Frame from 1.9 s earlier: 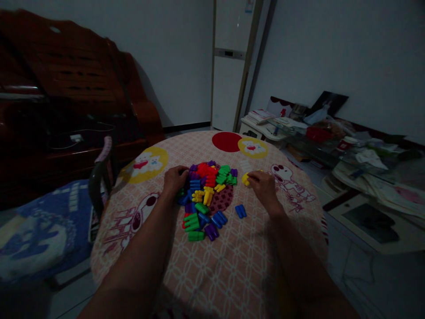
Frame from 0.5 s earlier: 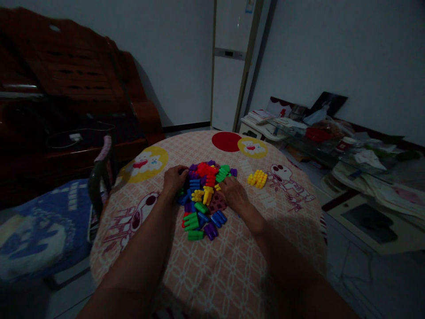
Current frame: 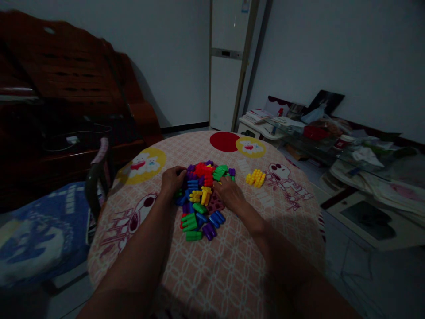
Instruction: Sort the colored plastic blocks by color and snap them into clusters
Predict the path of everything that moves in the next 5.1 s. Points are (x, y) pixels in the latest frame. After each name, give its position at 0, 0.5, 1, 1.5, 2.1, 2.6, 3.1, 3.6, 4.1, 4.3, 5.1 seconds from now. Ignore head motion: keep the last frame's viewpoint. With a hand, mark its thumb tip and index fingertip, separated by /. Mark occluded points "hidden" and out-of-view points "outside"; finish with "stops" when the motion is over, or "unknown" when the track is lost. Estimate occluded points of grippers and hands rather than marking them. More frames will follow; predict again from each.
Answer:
small yellow block: (216, 189) (217, 190) (241, 164) (251, 171) hidden hidden hidden hidden hidden hidden hidden
yellow block: (211, 167) (211, 167) (211, 167) (211, 167) (211, 167) (211, 171) (214, 173) (223, 172) (232, 170) (236, 170) (264, 178)
left hand: (185, 172)/(186, 170) (185, 172)/(187, 170) (185, 172)/(186, 170) (185, 172)/(187, 171) (196, 166)/(198, 160) (208, 175)/(208, 174) (209, 177)/(210, 177) (210, 179)/(212, 178) (211, 179)/(212, 178) (210, 179)/(212, 178) (206, 173)/(209, 173)
right hand: (218, 188)/(216, 187) (217, 193)/(213, 188) (239, 168)/(237, 165) (250, 171)/(247, 169) (220, 179)/(215, 169) (221, 181)/(217, 172) (217, 183)/(210, 178) (215, 183)/(213, 183) (219, 182)/(214, 179) (241, 168)/(237, 166) (269, 167)/(267, 169)

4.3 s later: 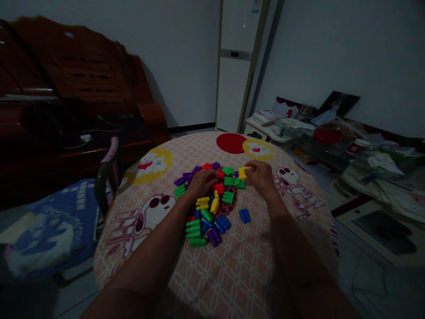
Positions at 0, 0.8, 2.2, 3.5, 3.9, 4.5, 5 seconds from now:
yellow block: (243, 173) (272, 182) hidden hidden hidden hidden hidden
yellow block: (214, 206) (214, 206) (268, 186) (270, 188) hidden hidden hidden
yellow block: (203, 203) (203, 203) (203, 203) (203, 203) (203, 203) (226, 198) (249, 191)
left hand: (216, 181)/(219, 180) (212, 175)/(216, 175) (200, 171)/(203, 171) stops
right hand: (248, 171)/(244, 169) (277, 171)/(275, 173) (276, 185)/(268, 181) (269, 195)/(273, 199) (217, 203)/(210, 196) (231, 194)/(224, 190) (249, 193)/(247, 193)

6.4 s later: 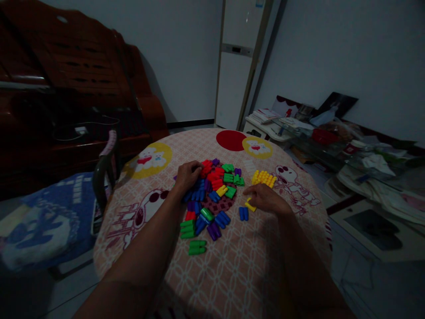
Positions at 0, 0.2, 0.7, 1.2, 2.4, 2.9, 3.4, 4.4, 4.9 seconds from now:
yellow block: (250, 206) (247, 200) (255, 185) (256, 181) hidden hidden hidden hidden hidden
small yellow block: (222, 191) (222, 191) (222, 191) (222, 191) (251, 174) (276, 185) (274, 184) hidden hidden
left hand: (200, 168)/(204, 169) (200, 168)/(204, 169) (201, 168)/(204, 169) (201, 169)/(204, 169) (201, 169)/(204, 169) (201, 169)/(204, 169) (201, 169)/(204, 169) (187, 161)/(191, 160) (183, 166)/(185, 164)
right hand: (252, 201)/(244, 197) (250, 197)/(245, 199) (257, 183)/(257, 185) (259, 184)/(258, 183) (252, 178)/(251, 175) (281, 183)/(278, 182) (279, 176)/(275, 182) (272, 172)/(268, 177) (237, 190)/(236, 190)

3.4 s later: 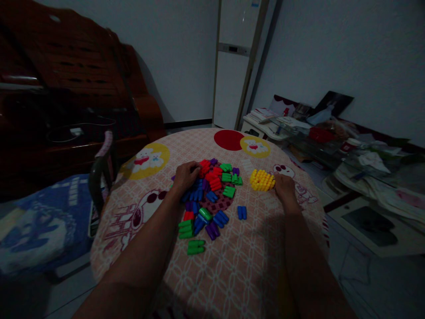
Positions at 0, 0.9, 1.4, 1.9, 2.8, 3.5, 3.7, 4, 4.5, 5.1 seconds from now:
green block: (228, 191) (228, 191) (236, 188) (253, 183) (279, 175) (279, 175) (279, 175) (279, 175) (276, 178) (276, 178)
small green block: (234, 178) (234, 178) (234, 178) (234, 178) (233, 178) (288, 170) (291, 176) (285, 171) (281, 172) (282, 175)
left hand: (199, 169)/(202, 169) (185, 161)/(189, 160) (181, 167)/(183, 164) (182, 167)/(184, 165) stops
right hand: (277, 175)/(273, 181) (269, 171)/(266, 176) (235, 189)/(234, 190) unknown

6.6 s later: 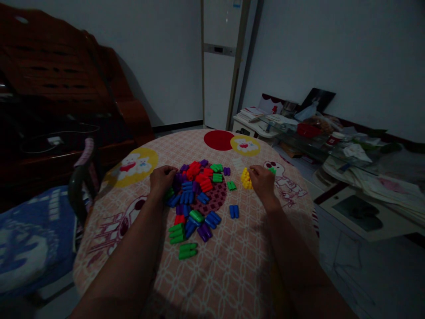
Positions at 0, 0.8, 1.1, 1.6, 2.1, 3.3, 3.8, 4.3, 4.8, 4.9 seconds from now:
small green block: (232, 185) (265, 163) (282, 173) (277, 174) (276, 176) hidden hidden hidden hidden hidden
green block: (216, 167) (216, 167) (216, 167) (216, 167) (216, 168) (290, 168) (277, 170) hidden hidden hidden
green block: (217, 177) (217, 177) (217, 177) (217, 177) (217, 177) (217, 177) (217, 177) (217, 177) (222, 193) (220, 194)
right hand: (250, 170)/(247, 170) (263, 169)/(262, 158) (278, 175)/(281, 169) (277, 175)/(278, 167) (218, 174)/(215, 162) (289, 167)/(290, 165) (280, 170)/(277, 168) (265, 166)/(262, 165) (220, 198)/(220, 193) (217, 200)/(219, 195)

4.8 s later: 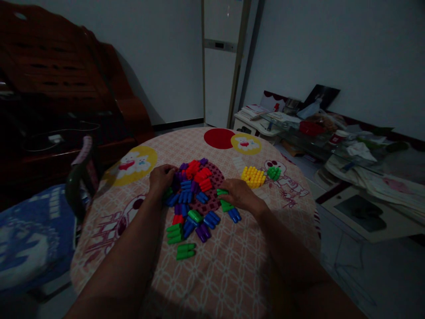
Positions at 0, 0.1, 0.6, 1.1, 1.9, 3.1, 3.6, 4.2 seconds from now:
green block: (222, 192) (220, 193) (245, 171) (280, 176) hidden hidden hidden hidden
green block: (226, 206) (226, 206) (226, 206) (226, 206) (224, 204) (288, 177) (282, 178) (282, 178)
left hand: (174, 170)/(177, 170) (174, 170)/(177, 170) (173, 170)/(177, 169) (173, 170)/(177, 170) (174, 171)/(177, 169) (174, 169)/(177, 170) (174, 170)/(177, 170) (160, 169)/(162, 171)
right hand: (220, 197)/(219, 193) (216, 200)/(218, 194) (247, 165)/(246, 169) (285, 172)/(285, 172) (223, 210)/(221, 203) (292, 175)/(290, 171) (287, 168)/(286, 166) (192, 223)/(193, 213)

